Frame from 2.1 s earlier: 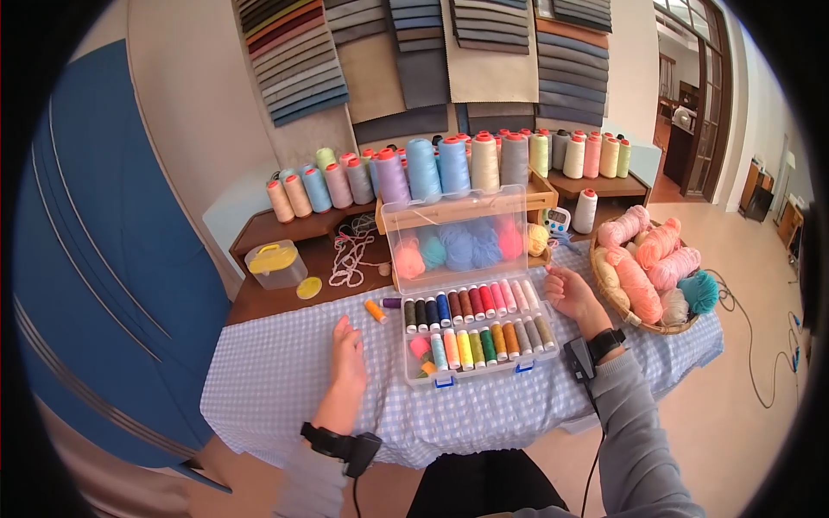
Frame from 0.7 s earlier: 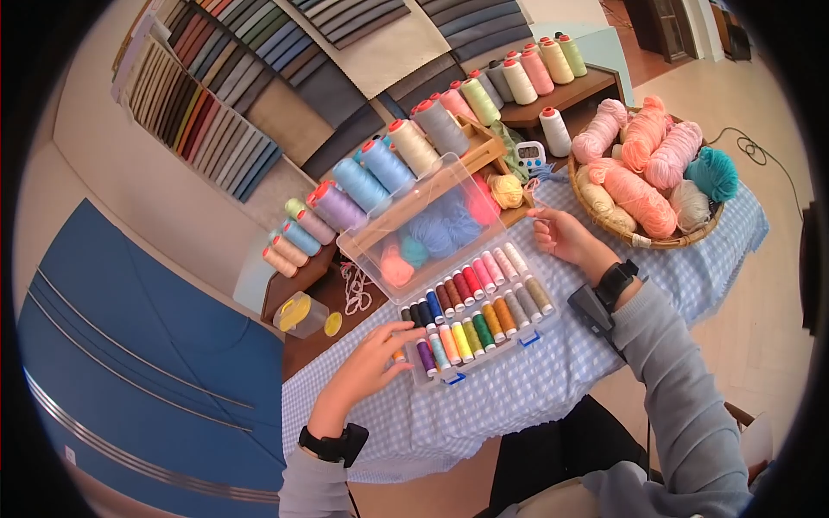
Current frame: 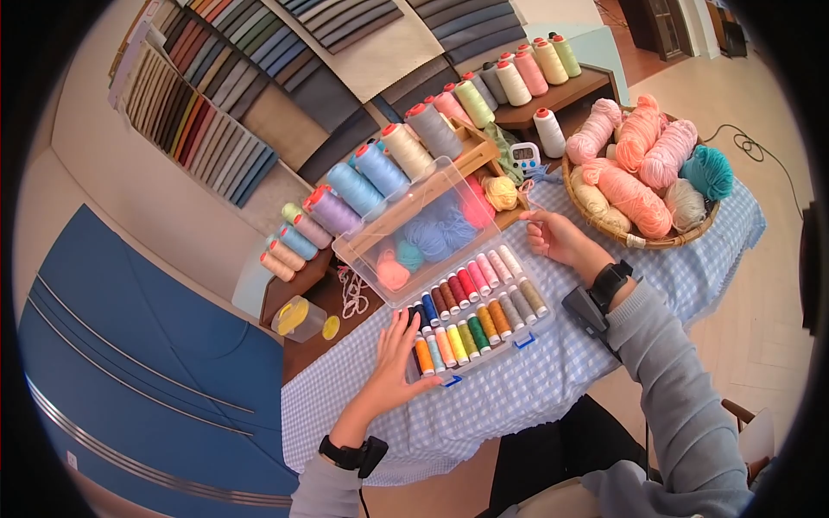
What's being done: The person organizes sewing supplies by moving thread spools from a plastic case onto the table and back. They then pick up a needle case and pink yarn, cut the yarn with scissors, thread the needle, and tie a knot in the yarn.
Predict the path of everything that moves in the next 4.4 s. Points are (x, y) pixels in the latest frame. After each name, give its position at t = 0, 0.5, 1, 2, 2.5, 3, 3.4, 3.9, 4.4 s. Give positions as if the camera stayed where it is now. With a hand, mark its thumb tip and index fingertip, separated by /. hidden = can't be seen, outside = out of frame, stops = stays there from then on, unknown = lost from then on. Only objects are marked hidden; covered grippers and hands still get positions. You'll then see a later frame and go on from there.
left hand: (443, 383)/(418, 318) (443, 368)/(422, 320) (444, 367)/(425, 330) (442, 369)/(426, 334) (441, 364)/(428, 334) (421, 365)/(430, 354) (437, 369)/(433, 345) (438, 371)/(432, 339) (433, 374)/(427, 335)

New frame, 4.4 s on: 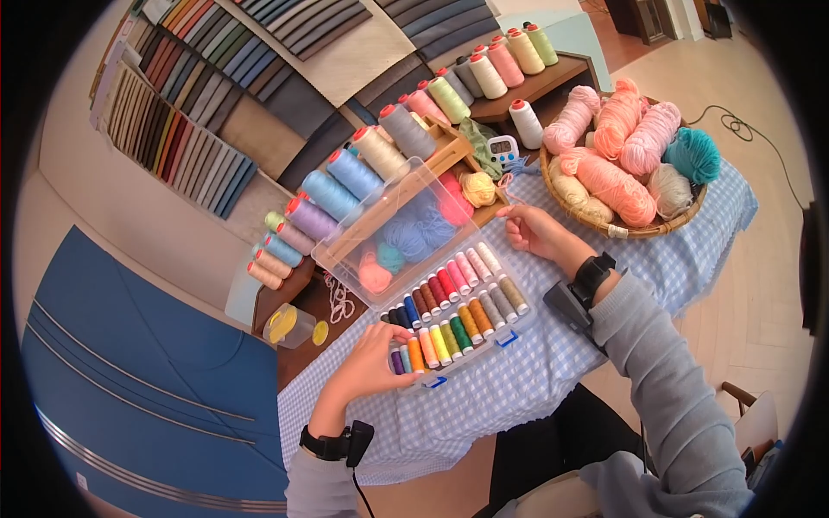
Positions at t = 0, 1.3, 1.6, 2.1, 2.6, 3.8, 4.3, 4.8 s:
small orange thread spool: (416, 354) (458, 329) (459, 328) (458, 328) (458, 328) (456, 331) (466, 318) (467, 323)
left hand: (416, 377)/(408, 338) (464, 352)/(441, 316) (464, 354)/(446, 314) (454, 357)/(441, 316) (474, 337)/(459, 300) (462, 348)/(443, 319) (472, 334)/(453, 307) (436, 335)/(428, 309)

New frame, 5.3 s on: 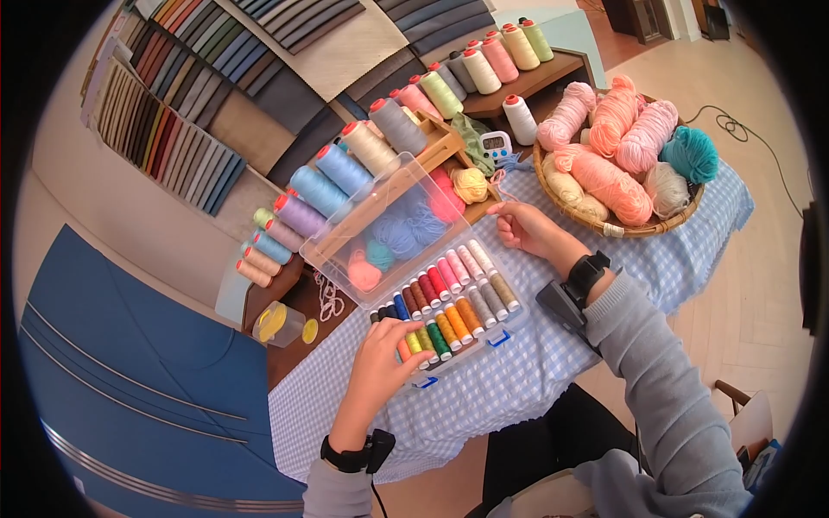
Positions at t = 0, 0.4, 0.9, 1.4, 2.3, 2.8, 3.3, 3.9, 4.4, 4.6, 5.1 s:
small green thread spool: (438, 341) (438, 341) (438, 341) (438, 341) (435, 337) (433, 337) (390, 349) (386, 358) (400, 347) (437, 335) (439, 341)
left hand: (431, 357)/(418, 328) (438, 362)/(422, 324) (436, 361)/(420, 322) (440, 360)/(424, 322) (439, 360)/(419, 322) (437, 360)/(417, 322) (399, 370)/(374, 332) (393, 379)/(371, 342) (411, 370)/(384, 333) (444, 357)/(416, 321) (407, 338)/(360, 300)

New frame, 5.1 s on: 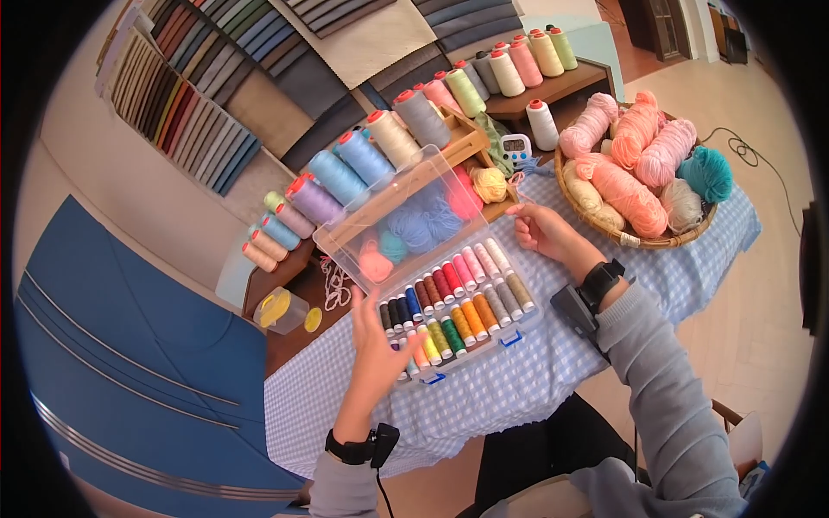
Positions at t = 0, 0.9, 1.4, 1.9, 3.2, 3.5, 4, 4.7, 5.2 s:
clear plastic thread case: (455, 311) (446, 303) (451, 310) (458, 306) (304, 388) (302, 382) (288, 398) (282, 404) (282, 404)
left hand: (419, 332)/(374, 290) (343, 308)/(362, 291) (330, 311)/(362, 299) (389, 356)/(402, 341) (261, 418)/(272, 408) (258, 411)/(269, 401) (251, 422)/(257, 417) (386, 318)/(367, 298) (399, 323)/(371, 295)
right hand: (517, 210)/(509, 212) (498, 216)/(482, 217) (507, 207)/(496, 215) (502, 227)/(492, 232) (491, 233)/(482, 245) (491, 238)/(482, 250) (489, 241)/(481, 253) (490, 242)/(483, 253) (493, 243)/(489, 251)

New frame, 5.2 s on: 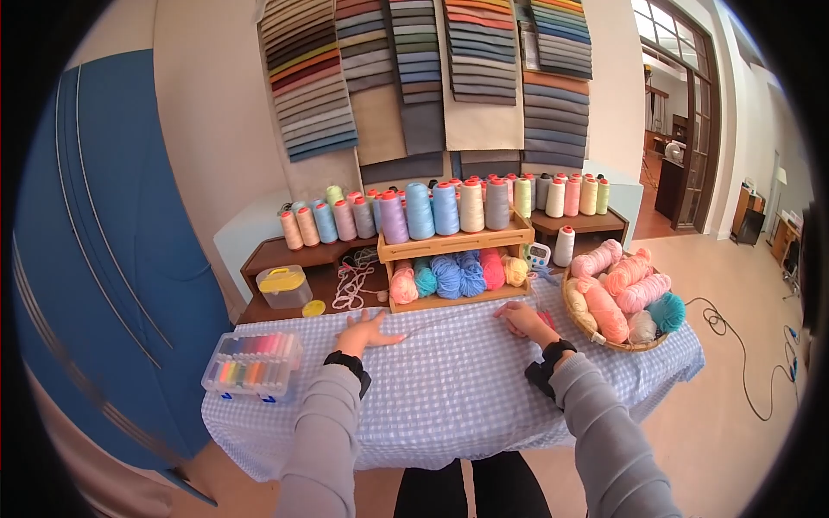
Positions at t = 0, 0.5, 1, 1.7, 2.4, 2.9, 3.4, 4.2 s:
large gray thread cone: (496, 205) (496, 205) (496, 205) (496, 205) (490, 209) (490, 209) (494, 211) (554, 208)
large cream thread cone: (471, 206) (471, 206) (471, 206) (471, 206) (471, 206) (469, 206) (473, 207) (540, 199)
right hand: (503, 311)/(496, 317) (504, 310)/(494, 314) (502, 311)/(493, 315) (498, 310)/(491, 319) (487, 198)/(485, 172) (488, 201)/(476, 175) (483, 197)/(479, 181) (545, 186)/(548, 181)

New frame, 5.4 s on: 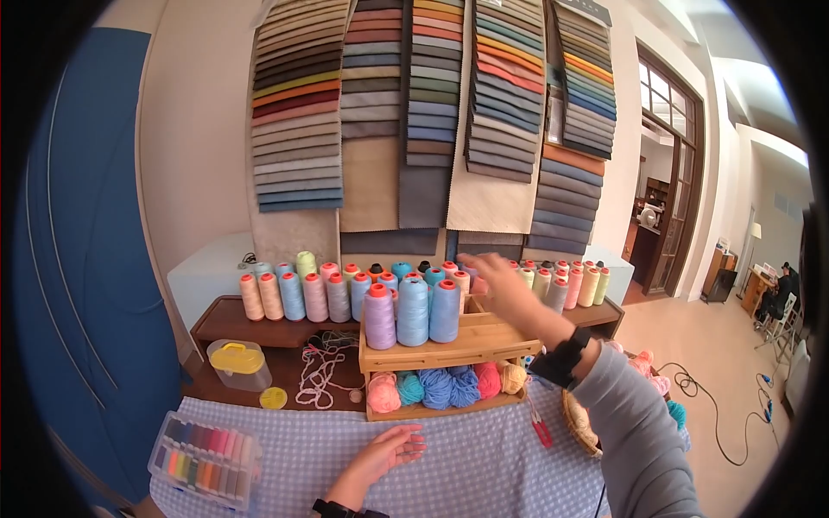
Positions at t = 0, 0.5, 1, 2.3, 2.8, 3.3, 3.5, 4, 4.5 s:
large periwinkle blue thread cone: (444, 312) (439, 330) (456, 333) (587, 296) stops
large sky blue thread cone: (412, 312) (411, 314) (427, 322) (575, 291) stops
large lavender thread cone: (380, 317) (380, 317) (380, 317) (380, 317) (380, 317) (380, 317) (380, 317) (401, 299) (615, 239)
right hand: (478, 293)/(470, 259) (433, 313)/(416, 278) (453, 322)/(449, 296) (590, 292)/(585, 267) (600, 290)/(595, 265) (527, 258)/(521, 229) (437, 295)/(423, 262) (417, 303)/(424, 278) (620, 244)/(627, 234)

